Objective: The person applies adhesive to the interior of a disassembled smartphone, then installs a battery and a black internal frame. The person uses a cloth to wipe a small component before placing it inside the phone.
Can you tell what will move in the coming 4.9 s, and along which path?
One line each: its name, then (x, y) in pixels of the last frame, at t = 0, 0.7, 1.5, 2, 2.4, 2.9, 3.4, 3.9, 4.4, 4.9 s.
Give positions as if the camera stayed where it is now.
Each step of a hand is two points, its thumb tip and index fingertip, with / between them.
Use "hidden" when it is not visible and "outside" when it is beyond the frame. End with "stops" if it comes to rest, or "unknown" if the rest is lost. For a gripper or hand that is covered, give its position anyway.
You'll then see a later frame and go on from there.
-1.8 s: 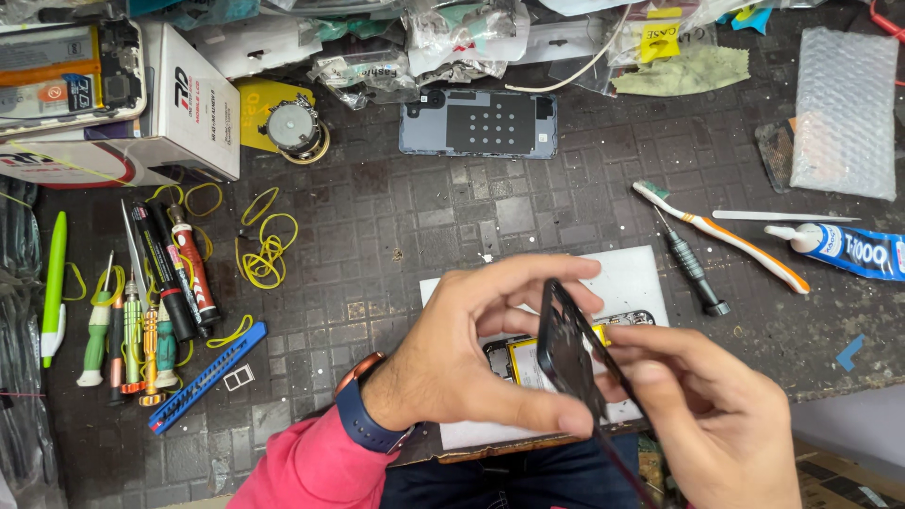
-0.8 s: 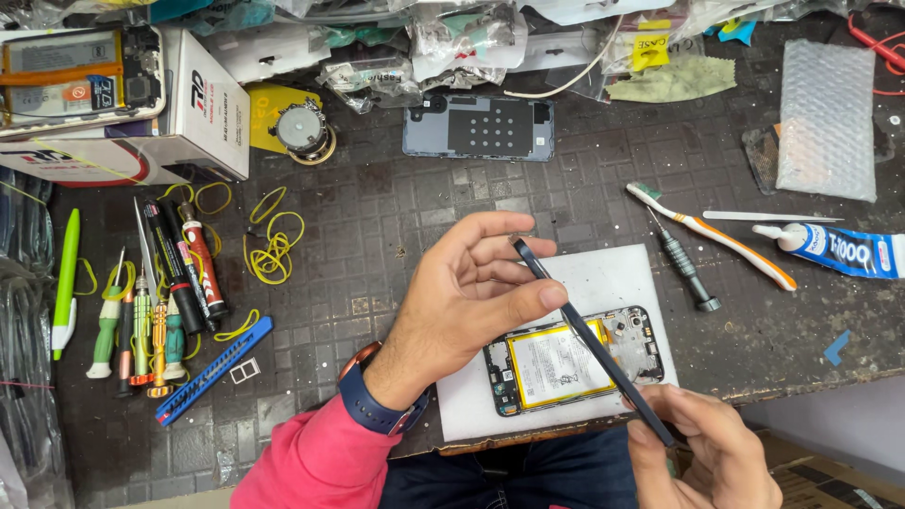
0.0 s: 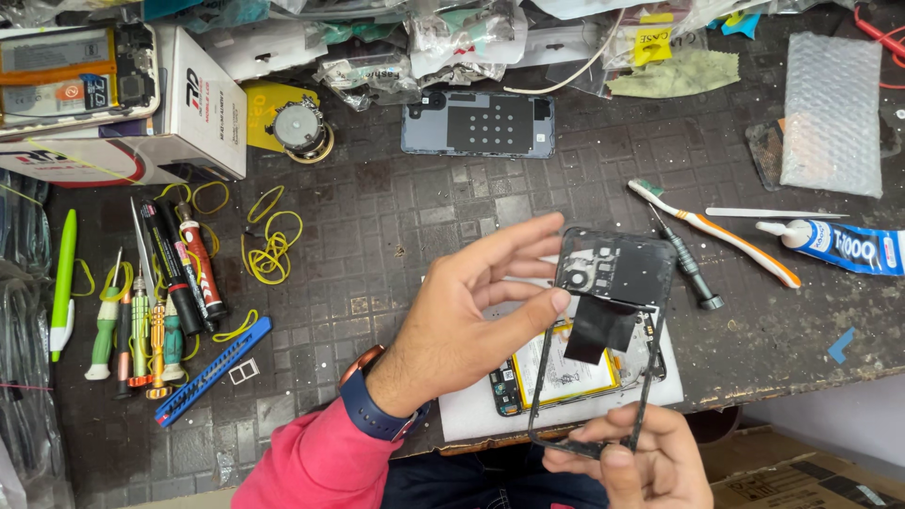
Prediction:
black plastic phone mid-frame: (602, 339) (641, 333) (620, 364) (597, 366) (583, 367) (580, 367) (582, 366) (583, 364) (587, 378) (577, 379)
left hand: (557, 303)/(557, 222) (566, 337)/(573, 311) (567, 340)/(584, 320) (559, 339)/(566, 325) (546, 343)/(548, 332) (542, 344)/(539, 339) (541, 345)/(544, 337) (574, 418)/(571, 308) (590, 416)/(546, 322) (580, 411)/(548, 321)
right hand: (618, 441)/(621, 410) (563, 427)/(584, 414) (685, 434)/(725, 379) (664, 412)/(694, 365) (654, 406)/(676, 361) (648, 397)/(668, 347) (633, 405)/(668, 345) (629, 407)/(664, 347) (623, 389)/(658, 318) (624, 391)/(643, 314)

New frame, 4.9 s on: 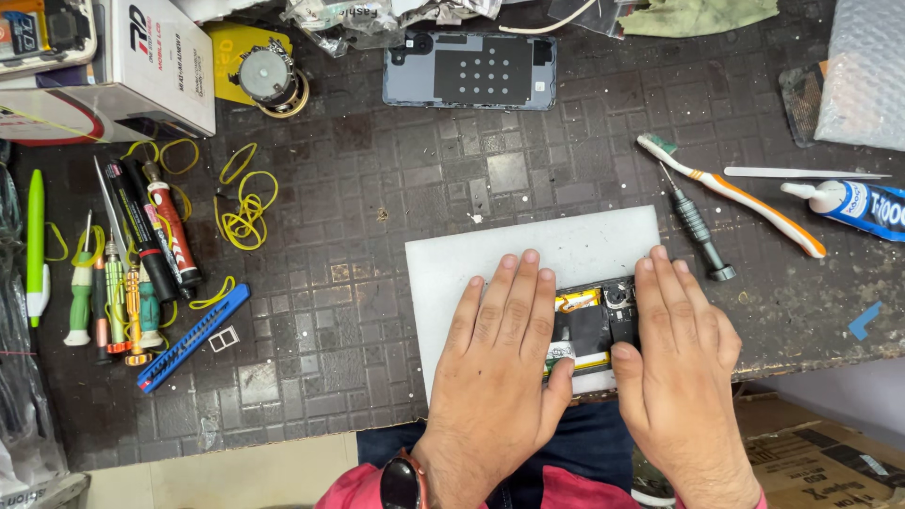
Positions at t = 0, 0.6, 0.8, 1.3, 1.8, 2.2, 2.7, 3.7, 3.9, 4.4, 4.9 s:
left hand: (572, 366)/(542, 272) (571, 370)/(543, 275) (572, 374)/(541, 276) (529, 387)/(507, 299) (535, 390)/(506, 304) (537, 394)/(515, 306) (553, 382)/(529, 301) (555, 379)/(547, 298) (556, 380)/(534, 296) stops
right hand: (621, 347)/(647, 267) (620, 345)/(645, 267) (621, 342)/(652, 266) (596, 350)/(636, 268) (598, 356)/(623, 272) (600, 351)/(621, 270) (603, 348)/(618, 270) (589, 344)/(577, 284) (590, 344)/(615, 275) (589, 345)/(609, 281) (587, 342)/(607, 275)

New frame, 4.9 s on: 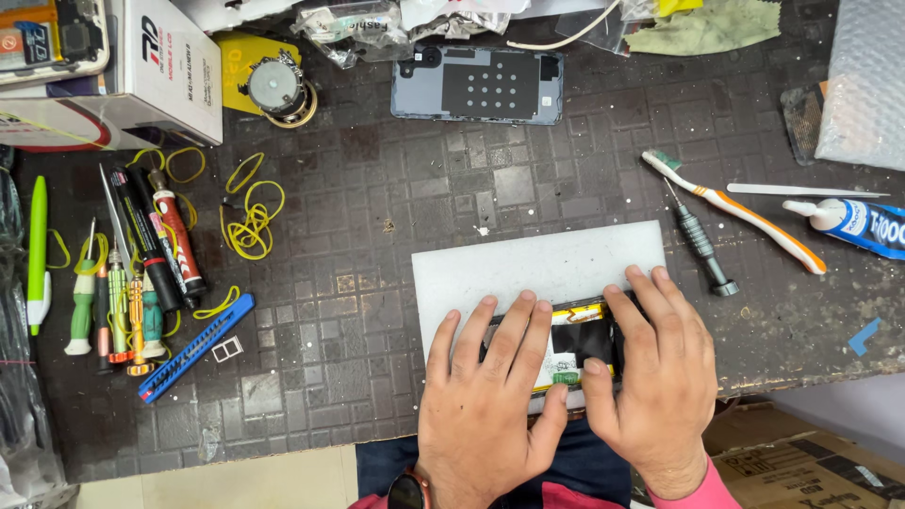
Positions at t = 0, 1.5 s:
right hand: (591, 352)/(612, 286) (613, 350)/(617, 284)

